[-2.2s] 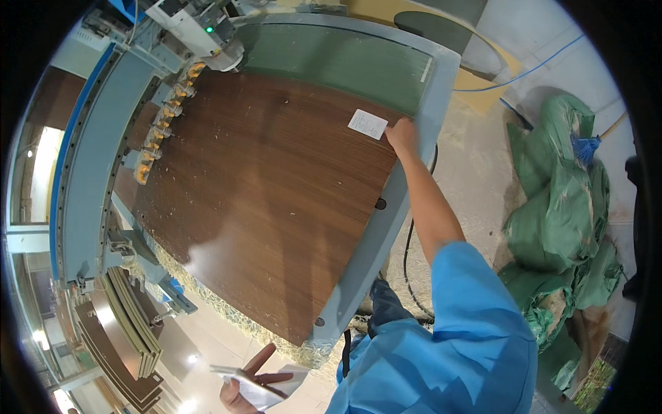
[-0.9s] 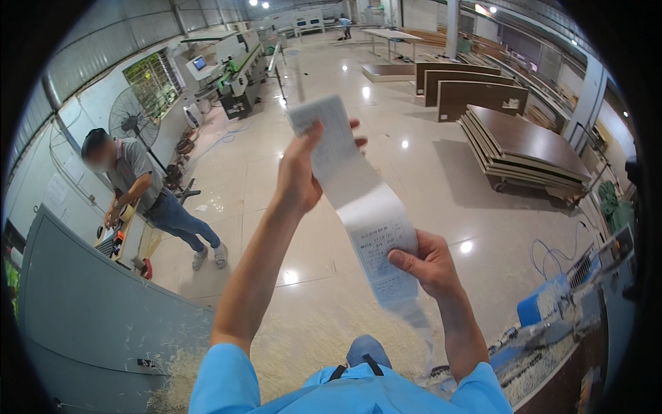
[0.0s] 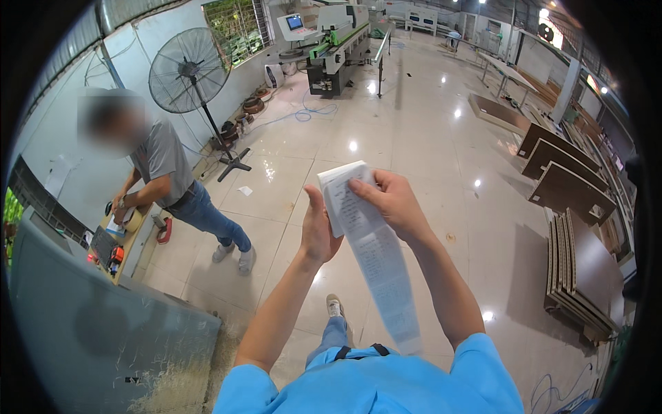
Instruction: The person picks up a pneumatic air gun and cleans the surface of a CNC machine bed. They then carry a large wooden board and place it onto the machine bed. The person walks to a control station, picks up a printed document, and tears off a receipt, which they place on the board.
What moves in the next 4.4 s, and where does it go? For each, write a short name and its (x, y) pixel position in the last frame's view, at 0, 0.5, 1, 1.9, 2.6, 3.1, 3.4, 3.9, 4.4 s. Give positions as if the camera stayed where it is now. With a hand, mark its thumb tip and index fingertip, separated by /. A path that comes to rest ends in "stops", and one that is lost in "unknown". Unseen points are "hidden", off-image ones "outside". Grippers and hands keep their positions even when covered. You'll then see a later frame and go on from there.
long white strip of printed labels: (367, 238) (319, 151) (296, 135) (294, 152) (295, 139) (267, 162) (257, 152) (238, 178) (226, 194)
left hand: (322, 183)/(354, 177) (281, 114)/(300, 113) (253, 124)/(261, 119) (257, 148)/(255, 146) (275, 134)/(274, 131) (230, 162)/(225, 163) (243, 154)/(241, 151) (206, 187)/(203, 189) (207, 202)/(202, 208)
right hand: (355, 186)/(354, 193) (321, 139)/(315, 143) (291, 123)/(289, 131) (303, 144)/(300, 153) (284, 126)/(283, 136) (302, 153)/(291, 165) (253, 145)/(251, 156) (254, 164)/(250, 177) (235, 178)/(236, 189)

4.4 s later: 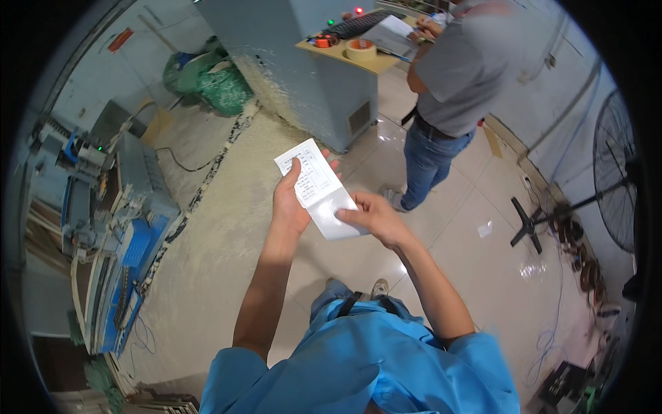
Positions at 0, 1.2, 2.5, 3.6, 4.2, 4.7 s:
long white strip of printed labels: (320, 189) (225, 102) (190, 4) outside (186, 1) (183, 0)
left hand: (295, 159)/(317, 151) (218, 102)/(243, 91) (206, 5)/(211, 2) outside stops
right hand: (339, 210)/(336, 208) (255, 107)/(260, 110) outside outside stops

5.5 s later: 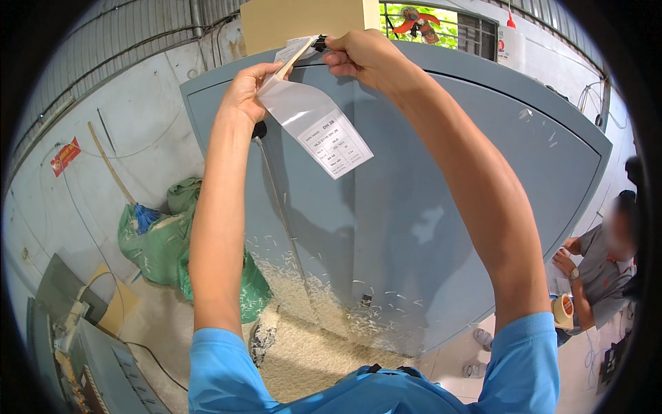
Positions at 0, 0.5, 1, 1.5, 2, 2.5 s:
long white strip of printed labels: (308, 109) (306, 112) (309, 118) (302, 155) (409, 195) (409, 195)
black binder clip: (320, 43) (317, 46) (311, 48) (327, 68) stops
left hand: (277, 62)/(283, 65) (279, 63)/(285, 63) (282, 61)/(289, 60) (285, 114)/(297, 113) (275, 290)/(260, 284) outside
right hand: (328, 40)/(325, 44) (325, 40)/(325, 45) (315, 42)/(318, 50) (359, 114)/(356, 110) (393, 334)/(388, 326) (464, 379)/(466, 378)

